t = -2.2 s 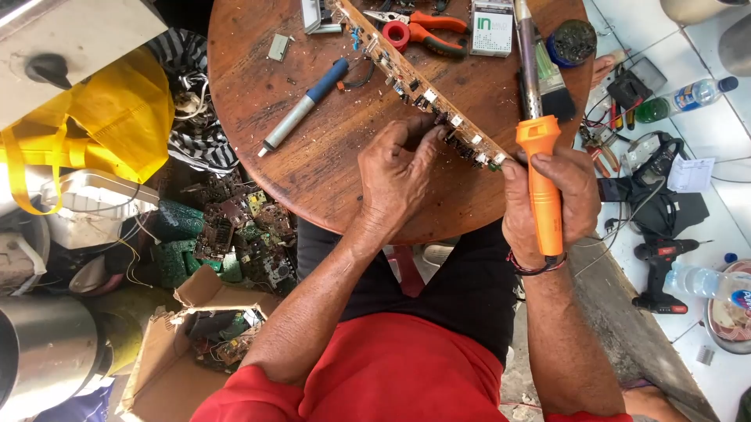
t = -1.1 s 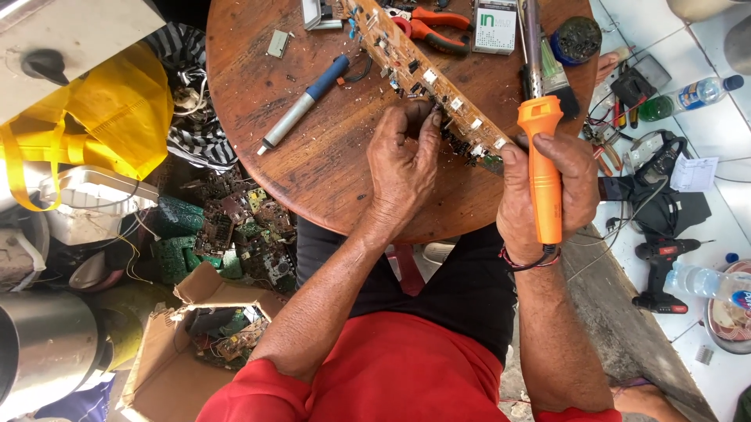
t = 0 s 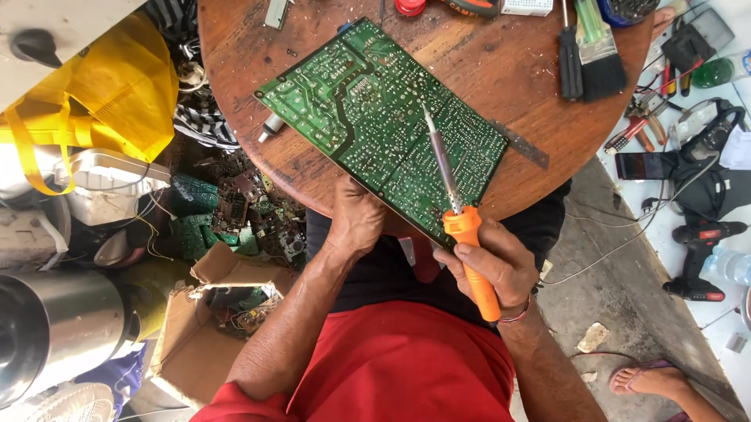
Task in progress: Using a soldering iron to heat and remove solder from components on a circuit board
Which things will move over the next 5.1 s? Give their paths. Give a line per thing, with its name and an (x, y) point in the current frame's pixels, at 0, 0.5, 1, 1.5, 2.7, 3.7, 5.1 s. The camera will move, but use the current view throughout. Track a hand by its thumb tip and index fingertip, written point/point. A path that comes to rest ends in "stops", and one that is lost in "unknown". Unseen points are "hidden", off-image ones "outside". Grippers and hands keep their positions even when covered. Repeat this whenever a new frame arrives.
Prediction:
orange-handled soldering iron: (464, 229) (472, 241) (484, 251) (474, 245) (476, 247) (469, 241) (473, 239)
left hand: (415, 174)/(408, 179) (407, 177)/(402, 181) (402, 177)/(396, 181) (402, 177)/(396, 181) (394, 179)/(390, 183) stops
right hand: (445, 248)/(460, 244) (457, 285)/(471, 261) (491, 278)/(495, 261) (481, 271)/(485, 253) (484, 271)/(488, 255) (477, 266)/(481, 246) (486, 260)/(489, 241)

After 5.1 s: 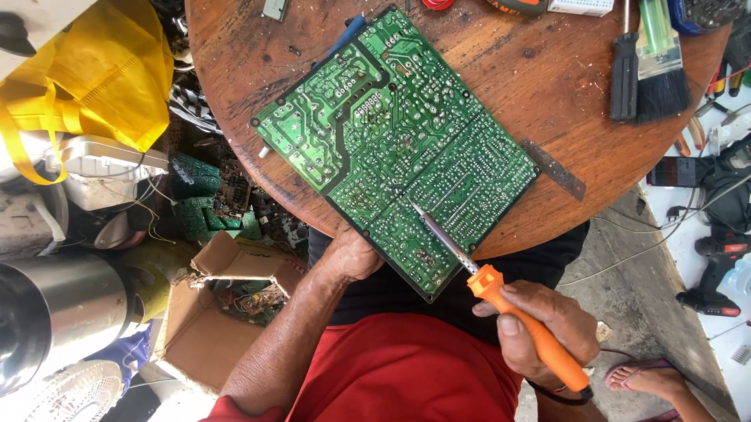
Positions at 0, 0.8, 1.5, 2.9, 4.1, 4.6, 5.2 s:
orange-handled soldering iron: (492, 288) (500, 283) (498, 281) (497, 283) (481, 294) (507, 278) (469, 265)
right hand: (505, 316)/(510, 291) (525, 308)/(519, 279) (524, 314)/(518, 278) (515, 307)/(519, 288) (491, 322)/(493, 302) (472, 324)/(501, 301) (437, 296)/(460, 290)

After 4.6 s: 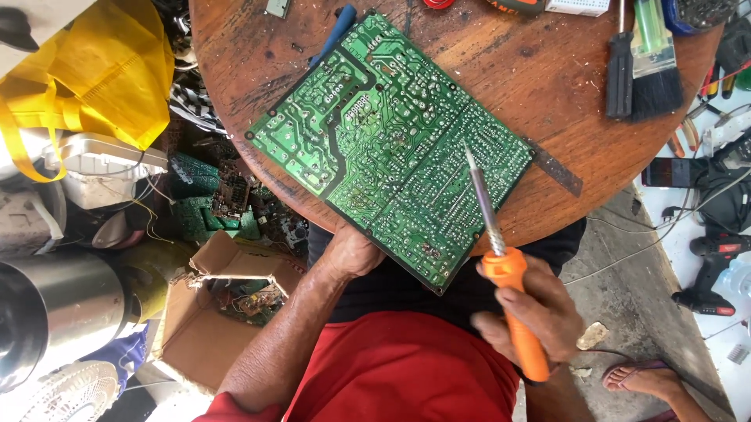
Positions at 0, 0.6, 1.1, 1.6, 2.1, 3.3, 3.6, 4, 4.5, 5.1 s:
orange-handled soldering iron: (506, 271) (468, 259) (471, 259) (475, 257) (474, 259) (500, 278) (498, 276) (498, 277) (478, 287) (491, 281)
right hand: (472, 316)/(500, 293) (436, 289)/(460, 282) (440, 287)/(462, 282) (447, 285)/(467, 279) (447, 287)/(466, 281) (511, 304)/(517, 284) (511, 301)/(514, 283) (511, 299)/(515, 283) (481, 305)/(489, 292) (499, 305)/(504, 288)

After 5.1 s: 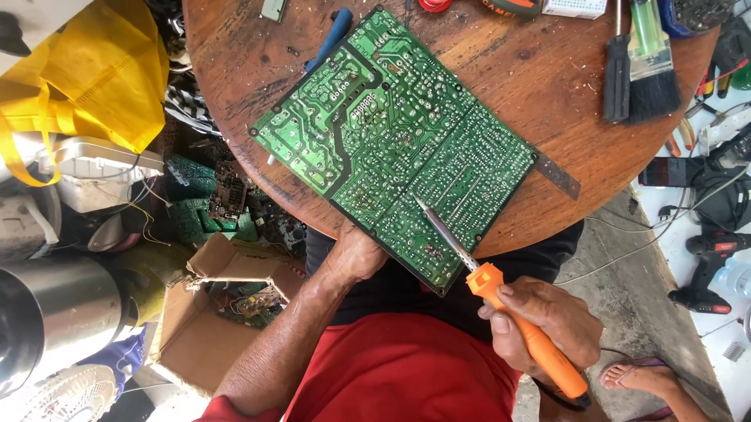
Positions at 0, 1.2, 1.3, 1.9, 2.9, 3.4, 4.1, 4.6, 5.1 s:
green and tan circuit board: (394, 148) (397, 146) (396, 146) (398, 144) (397, 141) (394, 143) (397, 147) (394, 149) (415, 133)
orange-handled soldering iron: (489, 286) (496, 289) (497, 289) (495, 288) (515, 289) (466, 260) (472, 262) (488, 264) (480, 240)
left hand: (399, 201)/(407, 203) (394, 203)/(404, 203) (394, 203)/(404, 204) (393, 203)/(405, 203) (393, 202)/(406, 202) (393, 200)/(407, 200) (399, 204)/(413, 205) (397, 204)/(412, 204) (383, 259)/(383, 248)
right hand: (498, 310)/(503, 293) (513, 314)/(517, 292) (513, 317)/(517, 293) (509, 317)/(514, 294) (504, 314)/(497, 295) (432, 283)/(458, 283) (440, 285)/(462, 282) (460, 290)/(481, 287) (452, 257)/(468, 254)

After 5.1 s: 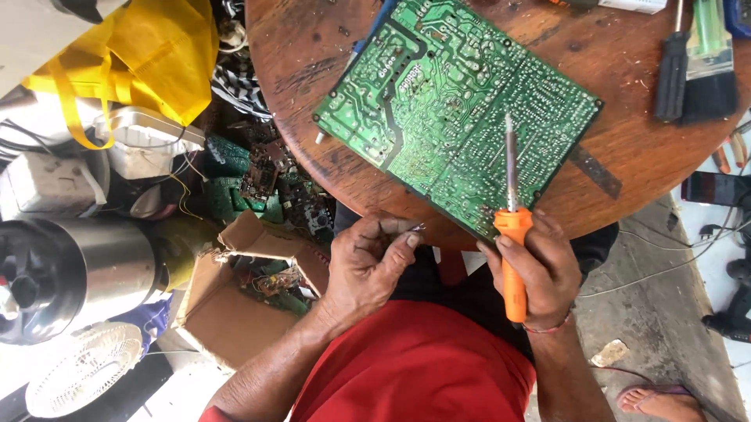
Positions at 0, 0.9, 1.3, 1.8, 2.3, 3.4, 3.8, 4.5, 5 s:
green and tan circuit board: (458, 115) (471, 132) (471, 132) (488, 113) (469, 69) (617, 112) (667, 106) (686, 135) (688, 126)
orange-handled soldering iron: (513, 227) (578, 274) (569, 267) (505, 231) (614, 172) hidden hidden hidden hidden
left hand: (414, 235)/(414, 226) outside outside (321, 134)/(314, 110) (351, 153)/(322, 116) (448, 148)/(431, 81) (449, 127)/(450, 76) (439, 138)/(436, 80) (407, 197)/(390, 114)
right hand: (482, 243)/(499, 239) (537, 301)/(570, 287) (520, 292)/(561, 280) (486, 246)/(489, 238) (585, 189)/(604, 187) unknown

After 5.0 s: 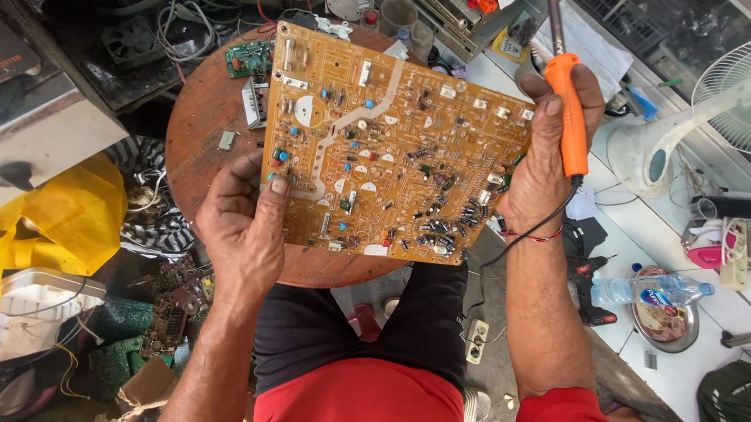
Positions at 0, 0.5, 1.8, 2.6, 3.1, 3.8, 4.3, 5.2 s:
green and tan circuit board: (393, 147) (370, 146) (338, 218) (328, 223) hidden hidden hidden hidden
orange-handled soldering iron: (563, 77) (531, 110) (465, 291) (427, 305) (405, 291) (393, 282) (392, 277) (390, 277)
left hand: (278, 180)/(265, 156) (263, 186)/(243, 160) unknown
right hand: (556, 108)/(575, 70) (531, 129)/(544, 116) (432, 304)/(427, 282) (399, 330)/(418, 328) (419, 333)/(409, 302) (397, 299)/(402, 285) (398, 290)/(401, 280) (396, 290)/(398, 279)

